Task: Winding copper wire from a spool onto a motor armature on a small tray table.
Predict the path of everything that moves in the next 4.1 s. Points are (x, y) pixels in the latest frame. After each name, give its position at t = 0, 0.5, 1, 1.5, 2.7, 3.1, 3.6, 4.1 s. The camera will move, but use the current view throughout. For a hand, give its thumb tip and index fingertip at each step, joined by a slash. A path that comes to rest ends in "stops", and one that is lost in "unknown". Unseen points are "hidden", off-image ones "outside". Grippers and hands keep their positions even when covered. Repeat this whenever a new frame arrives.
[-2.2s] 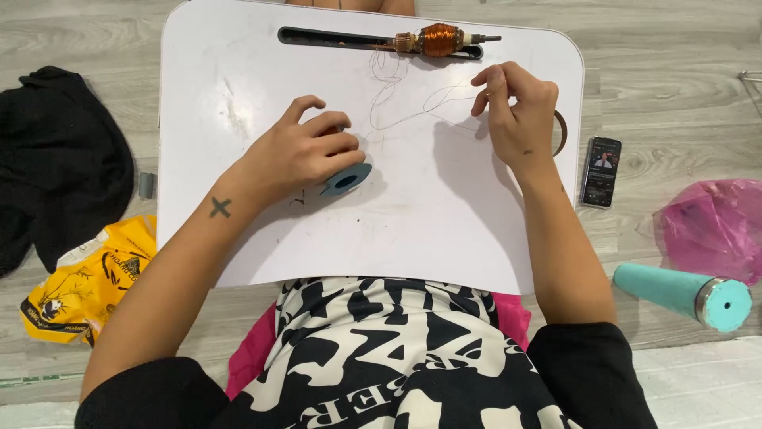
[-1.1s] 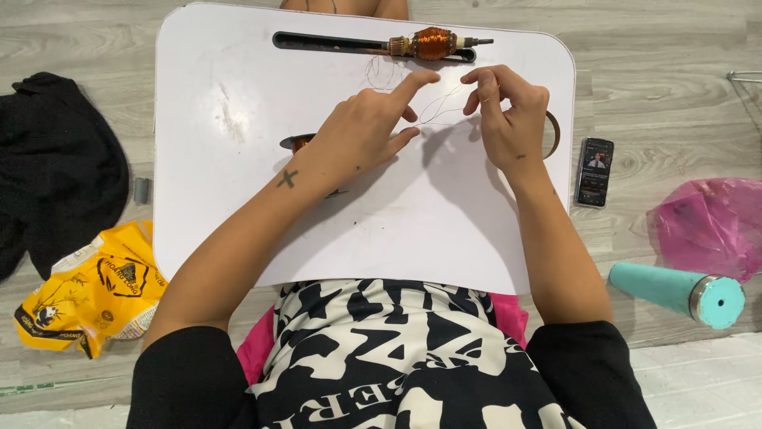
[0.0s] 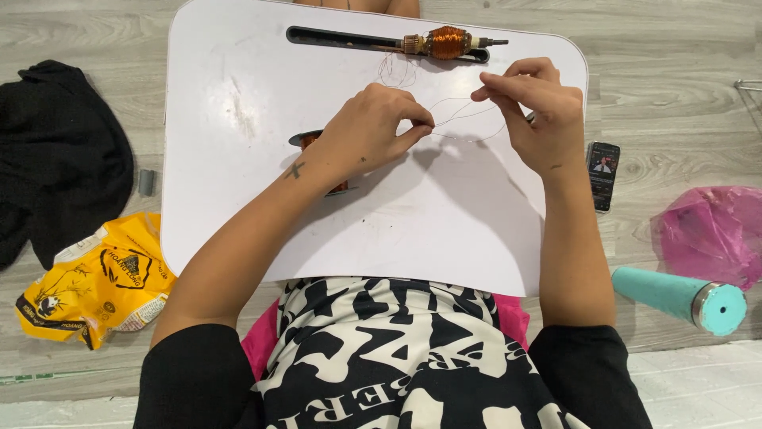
thin copper wire strand: (457, 116) (458, 115) (456, 109) (456, 110) (439, 117) (435, 116) (450, 107) (471, 98)
left hand: (425, 130)/(427, 129) (423, 127)/(427, 127) (422, 119)/(429, 113) (417, 116)/(425, 115) (415, 115)/(426, 112) (411, 115)/(419, 111) (407, 107)/(411, 102) (407, 116)/(406, 103)
right hand: (490, 95)/(477, 81) (515, 122)/(496, 116) (491, 110)/(483, 80) (497, 102)/(489, 121) (497, 106)/(498, 144) (482, 116)/(479, 92) (482, 82)/(485, 86) (563, 48)/(547, 44)

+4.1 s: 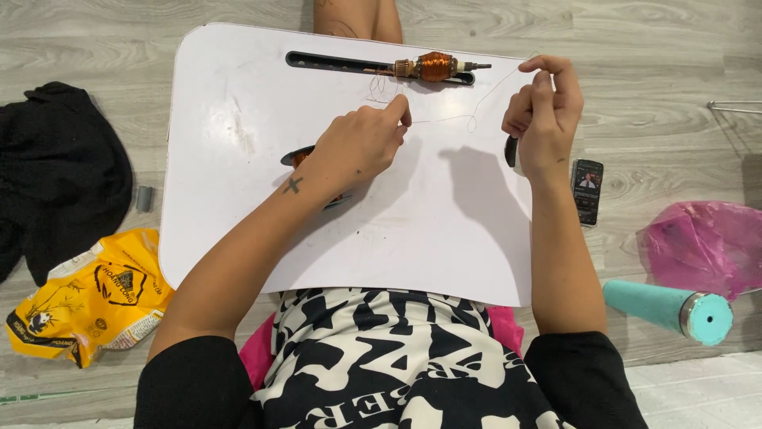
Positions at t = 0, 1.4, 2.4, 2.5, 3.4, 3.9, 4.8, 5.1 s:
thin copper wire strand: (458, 117) (445, 132) (434, 136) (433, 136) (437, 135) (428, 140) (438, 140) (450, 129)
left hand: (399, 133)/(398, 122) (426, 134)/(426, 135) (414, 133)/(418, 136) (406, 126)/(409, 127) (413, 140)/(421, 137) (417, 140)/(427, 134) (412, 133)/(418, 131) (401, 153)/(422, 105)
right hand: (541, 73)/(527, 68) (485, 148)/(464, 156) (453, 118)/(452, 122) (466, 111)/(462, 121) (466, 108)/(469, 117) (435, 141)/(442, 133) (466, 144)/(457, 126) (497, 104)/(478, 126)

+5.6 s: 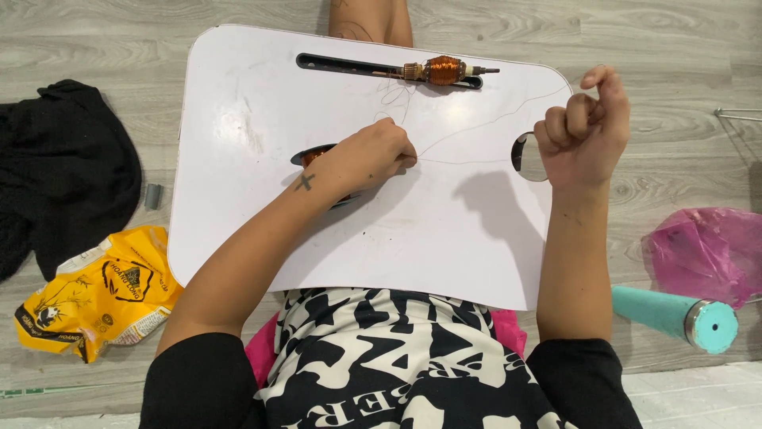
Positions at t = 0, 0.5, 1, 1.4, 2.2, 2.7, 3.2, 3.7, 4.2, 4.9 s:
thin copper wire strand: (470, 133) (478, 134) (470, 132) (411, 125) (419, 145) (410, 134) (410, 133) (408, 133) (409, 135) (418, 151)
left hand: (407, 167)/(410, 163) (395, 168)/(404, 171) (407, 155)/(406, 157) (406, 153)/(409, 152) (413, 151)/(411, 149) (408, 146)/(409, 149) stops
right hand: (614, 85)/(594, 89) (631, 69)/(606, 87) (560, 84)/(585, 77) (427, 150)/(417, 132) (427, 150)/(423, 148) (422, 144)/(409, 126) (418, 141)/(407, 128) (418, 138)/(408, 129) (422, 138)/(408, 127) (430, 151)/(430, 150)

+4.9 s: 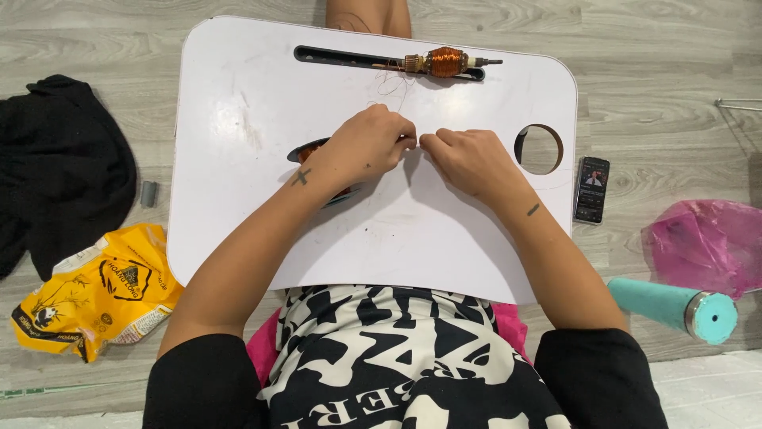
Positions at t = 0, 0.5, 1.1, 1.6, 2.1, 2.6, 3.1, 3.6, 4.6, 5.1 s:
thin copper wire strand: (418, 143) (440, 148) (463, 152) (455, 151) (443, 153) (434, 153) (432, 162) (444, 167) (444, 156) (409, 117)
left hand: (406, 139)/(408, 141) (408, 146)/(408, 150) (411, 145)/(411, 148) (429, 149)/(433, 132) (427, 155)/(426, 154) (422, 157)/(425, 158) (416, 160)/(420, 167) (422, 161)/(424, 164) (409, 104)/(425, 102) (398, 80)/(407, 88)
right hand: (429, 143)/(430, 143) (470, 144)/(472, 149) (524, 150)/(519, 155) (496, 155)/(490, 157) (463, 149)/(463, 152) (444, 155)/(435, 142) (445, 175)/(441, 150) (468, 173)/(470, 148) (505, 207)/(493, 169) (404, 159)/(406, 142)

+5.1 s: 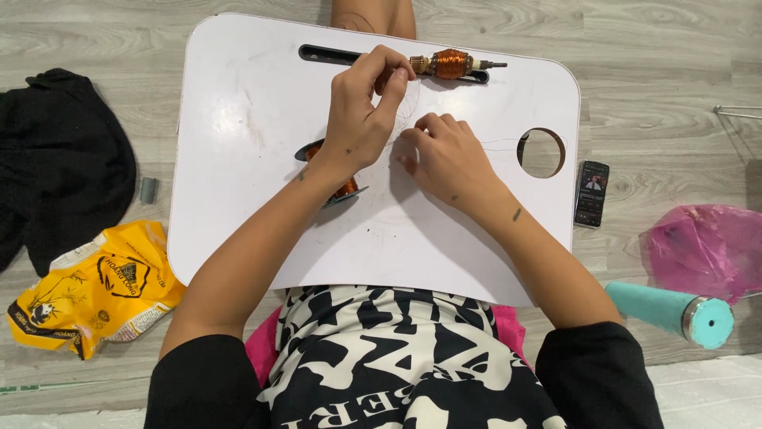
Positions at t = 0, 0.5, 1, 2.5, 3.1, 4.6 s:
thin copper wire strand: (412, 113) (415, 121) (415, 142) (470, 167) (468, 177) (469, 165)
left hand: (402, 75)/(411, 83) (404, 121)/(394, 125) (393, 154)/(390, 153) stops
right hand: (406, 156)/(408, 139) (408, 147)/(415, 147) (423, 157)/(426, 155) (575, 193)/(576, 191) (562, 240)/(566, 193) (649, 195)/(651, 202)

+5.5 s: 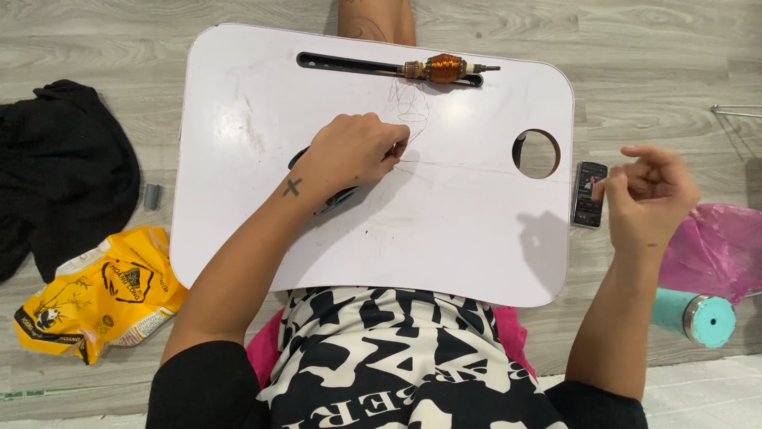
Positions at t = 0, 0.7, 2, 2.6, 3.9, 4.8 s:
right hand: (615, 171)/(629, 153) (659, 157)/(623, 191) (668, 161)/(630, 162) (655, 148)/(617, 159) (619, 143)/(634, 111) (632, 143)/(662, 170)

